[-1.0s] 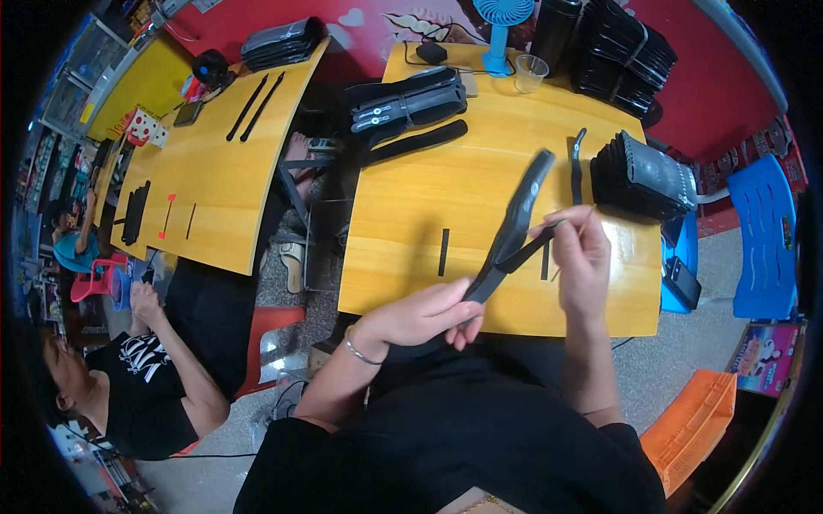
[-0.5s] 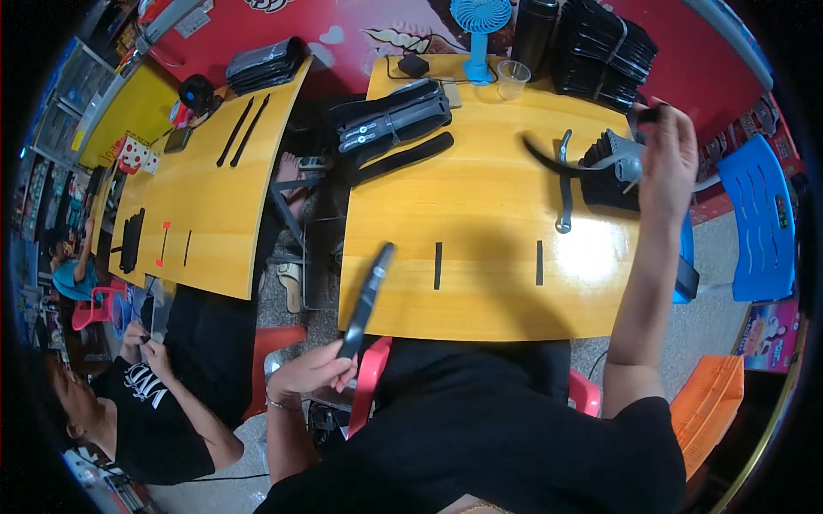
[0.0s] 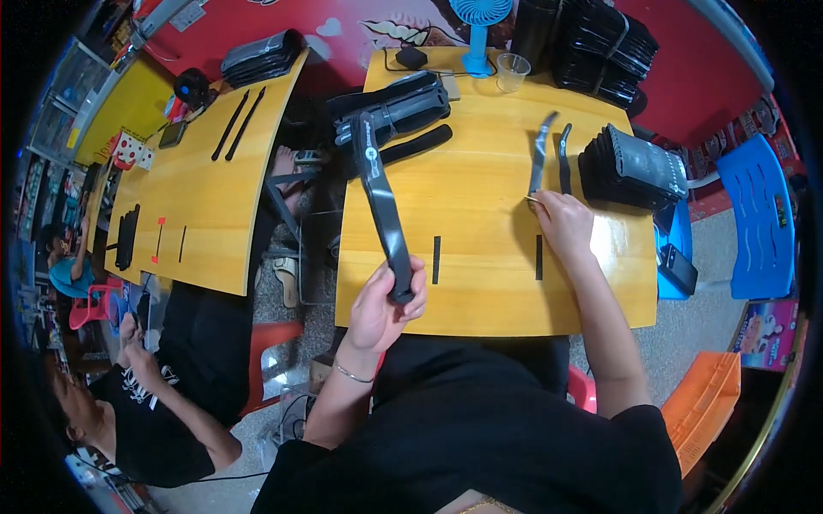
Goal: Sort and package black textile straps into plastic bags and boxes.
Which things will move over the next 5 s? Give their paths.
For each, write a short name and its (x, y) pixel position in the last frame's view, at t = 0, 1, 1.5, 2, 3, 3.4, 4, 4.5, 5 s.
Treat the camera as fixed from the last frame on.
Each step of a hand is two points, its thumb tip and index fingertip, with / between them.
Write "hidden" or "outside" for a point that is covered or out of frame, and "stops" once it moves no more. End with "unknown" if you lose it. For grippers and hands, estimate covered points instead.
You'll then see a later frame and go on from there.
bundle of black straps: (383, 208) (382, 223) (374, 242) (373, 249) (384, 306) (383, 314) (387, 209) (392, 202) (399, 202)
thin yellow pick: (531, 199) (497, 263) (485, 262) (485, 261) (483, 259) (476, 261) (471, 255) (472, 252) (468, 264)
left hand: (394, 265)/(422, 259) (462, 251)/(463, 222) (470, 255)/(460, 222) (472, 256)/(459, 225) (473, 257)/(455, 232) (473, 259)/(455, 238) (470, 256)/(459, 213) (473, 259)/(471, 223) (461, 276)/(466, 245)
right hand: (542, 199)/(544, 194) (513, 268)/(503, 233) (499, 274)/(491, 241) (504, 271)/(490, 244) (486, 267)/(485, 238) (483, 272)/(475, 245) (489, 261)/(484, 246) (488, 261)/(486, 247) (487, 270)/(485, 258)

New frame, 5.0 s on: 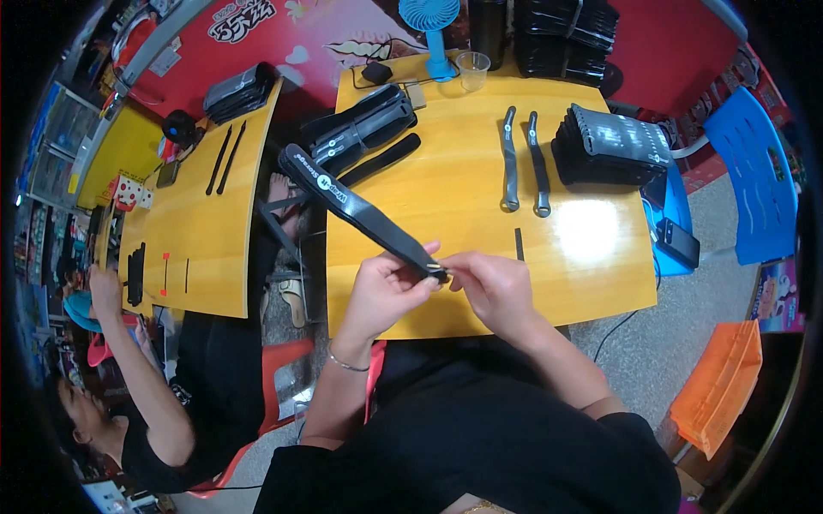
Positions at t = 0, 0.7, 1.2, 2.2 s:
bundle of black straps: (365, 216) (386, 208) (461, 245) (417, 220)
black strap with white logo: hidden hidden (483, 263) (429, 219)
left hand: (434, 279)/(437, 249) (458, 264)/(443, 251) (453, 324)/(445, 320) (452, 259)/(451, 238)
right hand: (458, 270)/(453, 259) (466, 266)/(465, 264) (521, 227)/(517, 223) (463, 307)/(465, 249)

